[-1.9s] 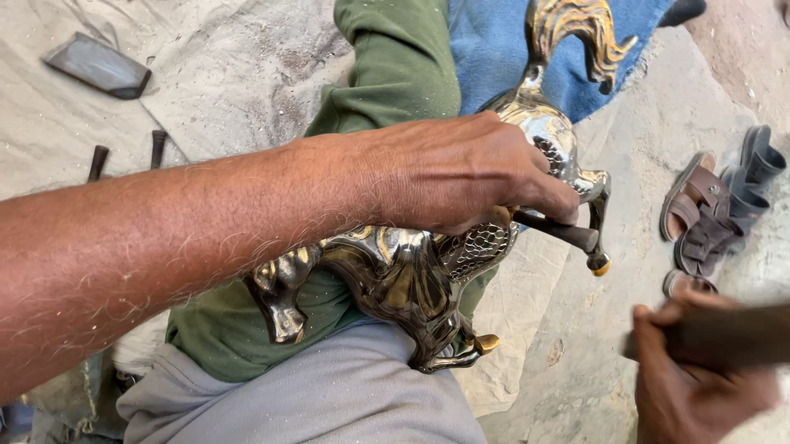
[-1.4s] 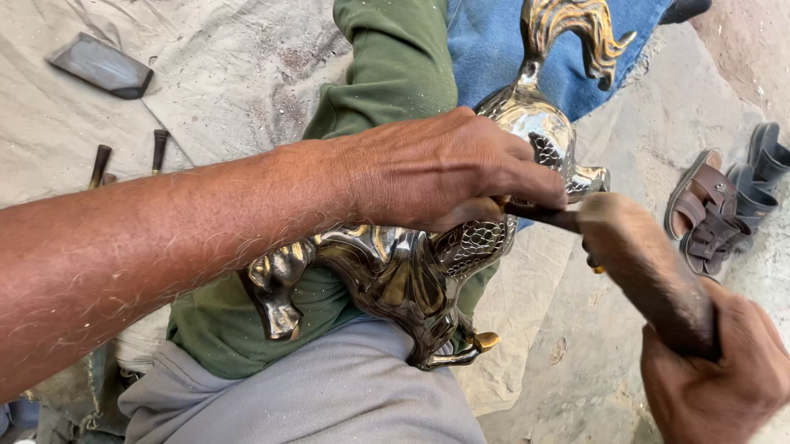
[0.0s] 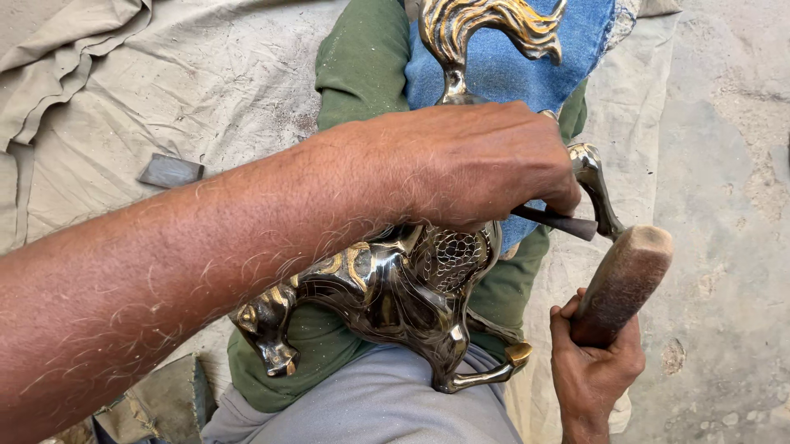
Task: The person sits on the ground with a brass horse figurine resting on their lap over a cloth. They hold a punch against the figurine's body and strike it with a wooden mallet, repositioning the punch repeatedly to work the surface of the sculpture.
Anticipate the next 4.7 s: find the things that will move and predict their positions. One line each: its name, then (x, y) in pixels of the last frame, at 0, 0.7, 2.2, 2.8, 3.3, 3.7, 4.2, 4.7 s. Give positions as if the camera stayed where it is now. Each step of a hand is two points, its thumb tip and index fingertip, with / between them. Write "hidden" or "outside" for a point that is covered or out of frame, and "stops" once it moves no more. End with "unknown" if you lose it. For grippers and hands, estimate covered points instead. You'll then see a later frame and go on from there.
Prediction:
dark metal punch: (549, 220) (548, 195) (492, 140) (448, 146) (475, 139) (448, 159) (414, 139) (550, 192)
wooden mallet stick: (620, 289) (685, 326) (658, 119) (704, 52) (671, 68) (786, 38) (587, 41) (692, 253)
left hand: (515, 195)/(566, 211) (531, 186)/(570, 180) (479, 184)/(494, 120) (469, 180)/(442, 149) (477, 181)/(472, 130) (470, 186)/(451, 144) (464, 164)/(450, 142) (512, 180)/(559, 174)
right hand: (556, 310)/(582, 293) (586, 310)/(627, 296) (699, 180)/(712, 161) (744, 164)/(750, 150) (745, 155)/(734, 129) (709, 103)/(693, 73) (696, 92)/(687, 73) (584, 338)/(631, 267)

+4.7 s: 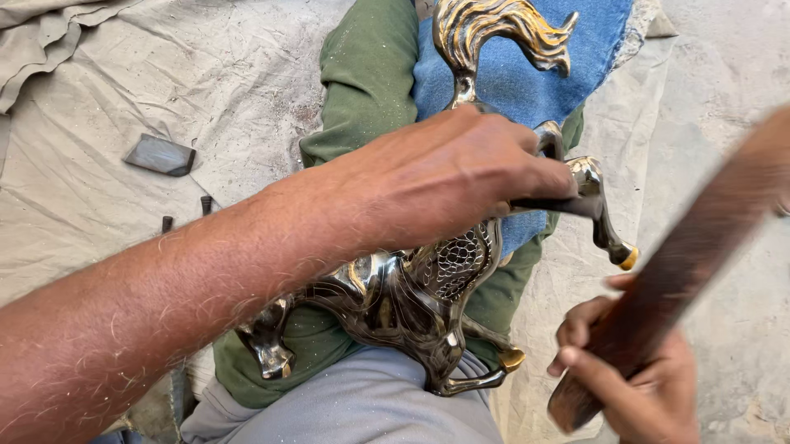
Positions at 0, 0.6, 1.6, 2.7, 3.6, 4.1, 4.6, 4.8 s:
dark metal punch: (551, 203) (555, 225) (535, 165) (449, 148) (527, 159) (552, 194) (557, 202) (559, 217)
wooden mallet stick: (679, 271) (664, 341) (750, 182) (638, 84) (787, 167) (710, 317) (688, 303) (659, 290)
left hand: (514, 189)/(561, 187) (537, 206)/(565, 215) (491, 191)/(535, 149) (469, 184)/(450, 138) (494, 196)/(524, 142) (518, 172)/(582, 171) (535, 188)/(566, 191) (545, 204)/(554, 201)
right hand: (571, 347)/(620, 280) (543, 372)/(587, 355) (663, 284)/(697, 244) (686, 197)/(695, 176) (673, 200)/(702, 203) (629, 309)/(681, 279) (580, 307)/(607, 304) (573, 308)/(597, 305)

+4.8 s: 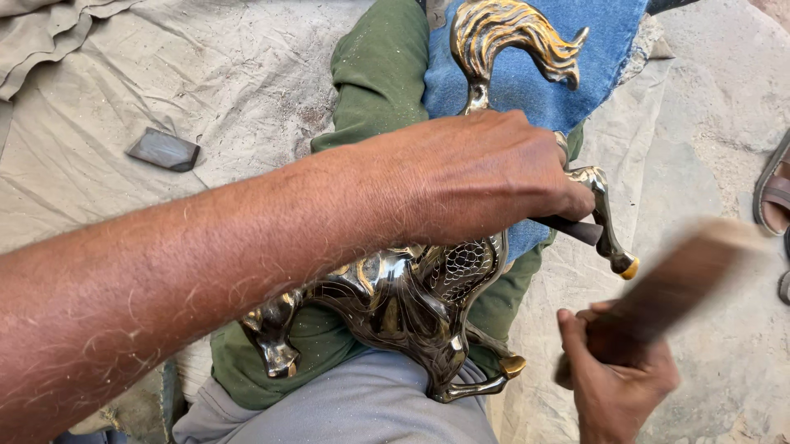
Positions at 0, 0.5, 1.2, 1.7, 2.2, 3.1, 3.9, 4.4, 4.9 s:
dark metal punch: (563, 226) (552, 193) (483, 146) (481, 144) (523, 151) (571, 194) (561, 200) (517, 147) (491, 145)
wooden mallet stick: (654, 302) (754, 298) outside (789, 96) outside (704, 304) (714, 339) (722, 151) (773, 74)
left hand: (549, 212)/(558, 210) (499, 192)/(550, 164) (490, 178)/(484, 120) (488, 179)/(484, 122) (503, 188)/(521, 128) (539, 176)/(589, 177) (519, 187)/(580, 179) (502, 179)/(521, 123) (493, 182)/(494, 124)
right hand: (569, 318)/(593, 315) (649, 288)/(687, 285) (718, 233)/(749, 217) (709, 221)/(746, 200) (699, 254)/(733, 227) (577, 332)/(613, 316) (629, 295)/(652, 303) (719, 259)/(770, 252) outside

